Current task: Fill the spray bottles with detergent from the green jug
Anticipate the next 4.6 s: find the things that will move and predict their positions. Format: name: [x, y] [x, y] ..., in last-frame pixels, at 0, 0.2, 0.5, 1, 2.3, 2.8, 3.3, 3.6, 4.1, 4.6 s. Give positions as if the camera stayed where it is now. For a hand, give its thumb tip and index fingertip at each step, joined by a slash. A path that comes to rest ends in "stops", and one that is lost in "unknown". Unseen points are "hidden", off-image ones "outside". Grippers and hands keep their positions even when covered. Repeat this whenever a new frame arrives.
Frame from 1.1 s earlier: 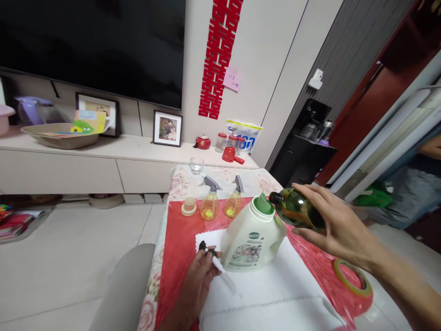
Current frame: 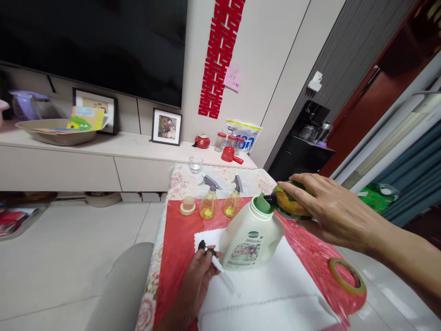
dark green bottle: [292, 200] [292, 200] [291, 198] [288, 194] [301, 202] [275, 304] [255, 295] [251, 296] [249, 299] [242, 295]
black pump head with white stem: [210, 253] [211, 254] [210, 254] [210, 254] [207, 253] [197, 243] [215, 258] [218, 264] [217, 262] [209, 257]
left hand: [212, 250]/[214, 248] [213, 250]/[214, 249] [213, 250]/[214, 248] [211, 251]/[214, 249] [211, 251]/[211, 248] [199, 244]/[200, 241] [219, 263]/[219, 252] [223, 273]/[225, 260] [223, 268]/[221, 260] [215, 264]/[216, 254]
right hand: [302, 211]/[279, 187] [300, 208]/[277, 187] [299, 202]/[275, 186] [298, 195]/[272, 187] [305, 211]/[291, 182] [277, 321]/[270, 270] [253, 314]/[254, 265] [247, 314]/[252, 264] [258, 311]/[271, 270] [244, 328]/[270, 272]

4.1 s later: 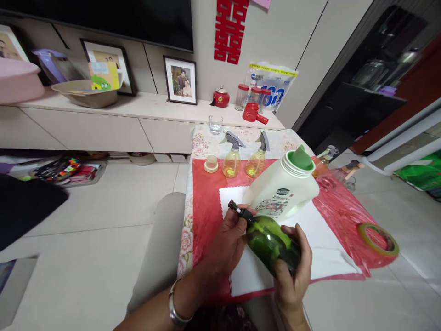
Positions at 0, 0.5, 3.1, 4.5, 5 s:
dark green bottle: [271, 244] [265, 240] [229, 182] stops
black pump head with white stem: [242, 212] [235, 207] [231, 162] stops
clear pink spray bottle: [329, 180] [329, 180] [367, 197] hidden hidden
grey spray head with pink trigger: [352, 167] [352, 167] [440, 181] hidden [319, 250]
left hand: [248, 218]/[246, 211] [241, 213]/[241, 206] [232, 197]/[208, 178] [308, 282]/[303, 252] [294, 255]/[290, 231]
right hand: [282, 255]/[296, 226] [268, 264]/[296, 227] [351, 201]/[366, 188] unknown

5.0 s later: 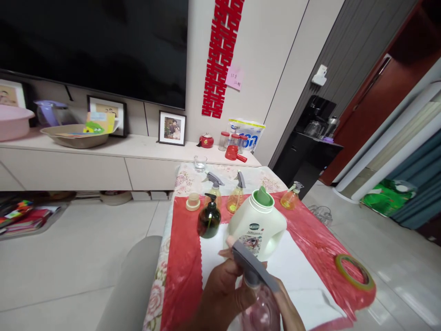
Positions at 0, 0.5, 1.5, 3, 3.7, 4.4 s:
clear pink spray bottle: hidden [301, 286] [293, 195] [287, 185] [283, 180] [284, 179]
grey spray head with pink trigger: [252, 265] [193, 224] [211, 242] stops
left hand: [260, 288]/[260, 265] [204, 232]/[201, 226] [215, 247]/[219, 244] stops

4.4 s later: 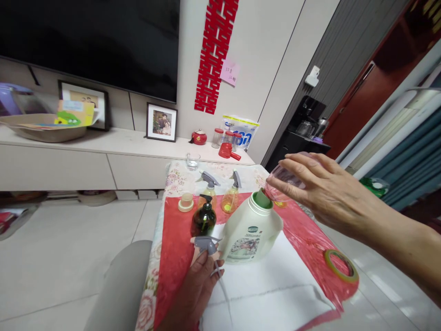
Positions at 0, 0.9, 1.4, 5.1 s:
clear pink spray bottle: [285, 182] [264, 310] [247, 298] [239, 206]
grey spray head with pink trigger: [206, 246] [177, 222] [213, 244] [243, 198]
left hand: [212, 253]/[214, 247] [191, 228]/[190, 221] [222, 256]/[226, 251] unknown
right hand: [293, 189]/[270, 181] [266, 329]/[263, 277] [246, 316]/[255, 269] [288, 196]/[291, 196]

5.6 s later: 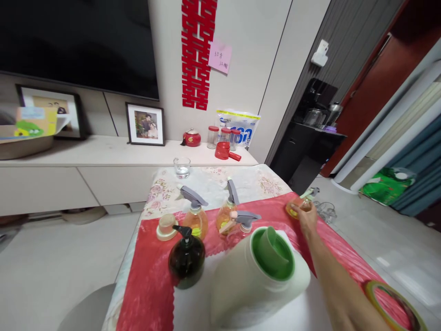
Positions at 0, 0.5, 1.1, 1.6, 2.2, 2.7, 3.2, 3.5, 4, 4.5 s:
clear yellow spray bottle: [313, 236] [355, 308] outside outside outside [389, 295] [324, 242] [319, 229] [317, 222] [327, 209]
grey spray head with green trigger: [330, 213] [389, 269] outside outside outside outside outside outside stops

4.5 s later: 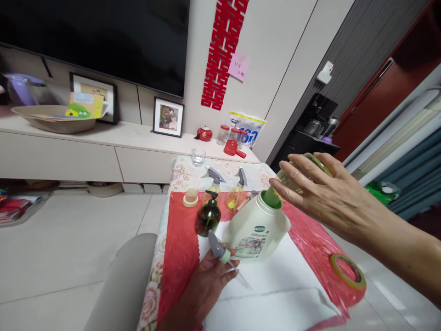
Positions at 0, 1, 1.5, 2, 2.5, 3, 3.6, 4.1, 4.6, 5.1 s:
clear yellow spray bottle: [298, 175] [280, 301] [264, 299] [253, 301] [254, 293] [253, 299] [243, 302] [237, 304] [238, 305] [243, 316]
grey spray head with green trigger: [218, 246] [204, 238] [230, 261] [219, 249] [217, 249] [218, 246] [211, 254] [209, 250] [206, 248] [215, 250]
left hand: [225, 259]/[224, 249] [216, 250]/[211, 236] [242, 279]/[244, 262] [226, 265]/[227, 250] [225, 264]/[223, 256] [225, 261]/[225, 250] [223, 268]/[223, 256] [216, 267]/[218, 254] [217, 259]/[222, 255] [223, 272]/[228, 260]
right hand: [301, 186]/[276, 183] [284, 312]/[273, 266] [259, 317]/[262, 265] [265, 316]/[264, 264] [282, 294]/[268, 265] [259, 324]/[271, 271] unknown

